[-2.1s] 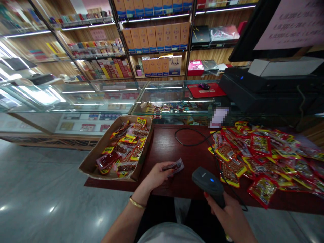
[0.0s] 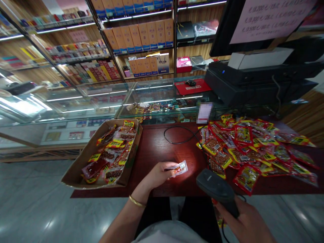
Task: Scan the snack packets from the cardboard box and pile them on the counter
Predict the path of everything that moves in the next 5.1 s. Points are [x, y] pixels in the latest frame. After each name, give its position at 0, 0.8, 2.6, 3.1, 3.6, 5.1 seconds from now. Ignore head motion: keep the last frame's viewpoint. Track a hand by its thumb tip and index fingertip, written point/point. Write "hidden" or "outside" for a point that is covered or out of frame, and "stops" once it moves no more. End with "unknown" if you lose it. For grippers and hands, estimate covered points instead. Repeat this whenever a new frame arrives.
black handheld barcode scanner: [217, 188] [206, 183] hidden hidden [196, 183] [207, 185]
small clear packet of dark snack: [178, 169] [177, 169] [224, 130] [224, 130] hidden hidden
small clear packet of dark snack: [113, 173] [113, 173] [113, 173] [110, 165] [106, 157] [187, 153]
left hand: [178, 173]/[182, 168] [177, 173]/[180, 168] [117, 134]/[117, 130] [119, 177]/[125, 153] [109, 163]/[105, 147] [188, 154]/[187, 149]
right hand: [218, 200]/[215, 199] [207, 193]/[205, 190] unknown

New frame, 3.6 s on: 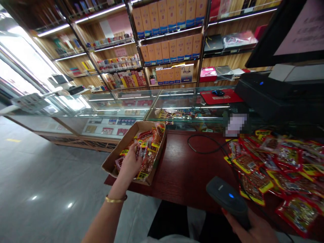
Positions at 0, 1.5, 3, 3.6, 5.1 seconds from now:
black handheld barcode scanner: [227, 198] [241, 203] [223, 198] [229, 201] [227, 200]
small clear packet of dark snack: [138, 151] [217, 162] hidden hidden hidden
yellow-ended orange snack packet: hidden hidden [146, 157] [172, 168] [187, 175]
left hand: [140, 157]/[138, 142] [219, 164]/[217, 158] [146, 158]/[146, 153] [175, 159]/[180, 160] [182, 178]/[191, 172]
right hand: [226, 212]/[224, 206] [242, 217]/[236, 208] [222, 212]/[221, 203] [228, 214]/[225, 206] [228, 214]/[226, 211]

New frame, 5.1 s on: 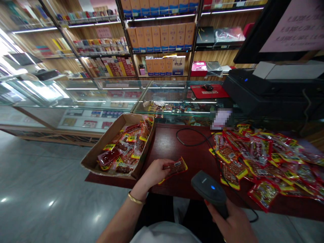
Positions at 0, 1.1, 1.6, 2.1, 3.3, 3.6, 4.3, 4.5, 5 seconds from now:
black handheld barcode scanner: [209, 190] hidden hidden [267, 219] hidden [203, 182] [199, 187] [205, 185] [216, 187]
small red-bordered snack packet: hidden hidden hidden hidden [134, 128] [141, 134] [164, 153] [168, 154] [190, 153]
left hand: [169, 172]/[178, 166] [259, 146]/[270, 144] [291, 171]/[291, 157] [295, 163]/[297, 152] [135, 127]/[134, 124] unknown

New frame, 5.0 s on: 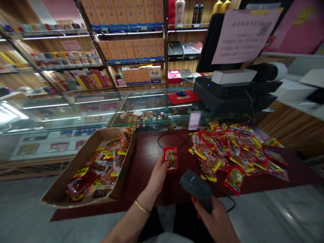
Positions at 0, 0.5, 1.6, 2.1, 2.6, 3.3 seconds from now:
black handheld barcode scanner: [196, 187] [214, 194] [187, 189] [190, 189] [193, 188] [198, 188]
yellow-ended orange snack packet: hidden hidden hidden [114, 148] [99, 153] [161, 166]
right hand: [195, 197]/[197, 204] [210, 204]/[211, 212] [185, 203]/[187, 202] unknown

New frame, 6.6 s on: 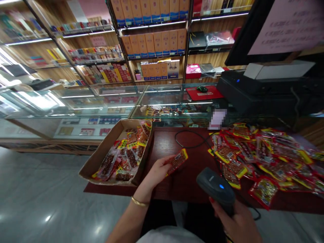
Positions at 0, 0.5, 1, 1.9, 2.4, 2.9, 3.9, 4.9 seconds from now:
black handheld barcode scanner: [216, 188] [211, 191] [214, 188] [236, 196] [225, 191] [214, 186] [213, 190] [206, 190]
yellow-ended red snack packet: [176, 162] [176, 170] [177, 169] [252, 145] stops
small clear packet of dark snack: [131, 158] [131, 158] [131, 158] [131, 158] [127, 158] [119, 151] [181, 168] [179, 160]
left hand: [175, 167]/[181, 157] [178, 164]/[181, 162] [178, 163]/[181, 162] [235, 151]/[236, 145] [128, 156]/[130, 144] [120, 151]/[123, 148] [177, 174]/[174, 171] [172, 160]/[175, 156]
right hand: [212, 199]/[214, 205] [211, 202]/[211, 206] [212, 199]/[212, 202] [234, 208]/[233, 213] unknown

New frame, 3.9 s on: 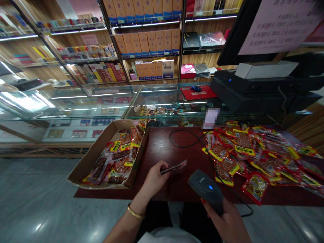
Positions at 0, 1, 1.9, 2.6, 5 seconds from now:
black handheld barcode scanner: [206, 188] [200, 188] [212, 190] [210, 187] [199, 184]
small clear packet of dark snack: [175, 168] [173, 159] [195, 161] [200, 163] [251, 137]
left hand: [172, 174]/[169, 171] [166, 160]/[170, 155] [184, 162]/[187, 156] [190, 163]/[193, 158] [154, 163]/[158, 156]
right hand: [205, 200]/[205, 202] [200, 200]/[199, 196] [213, 200]/[210, 199] [212, 198]/[207, 192] [197, 198]/[198, 199]

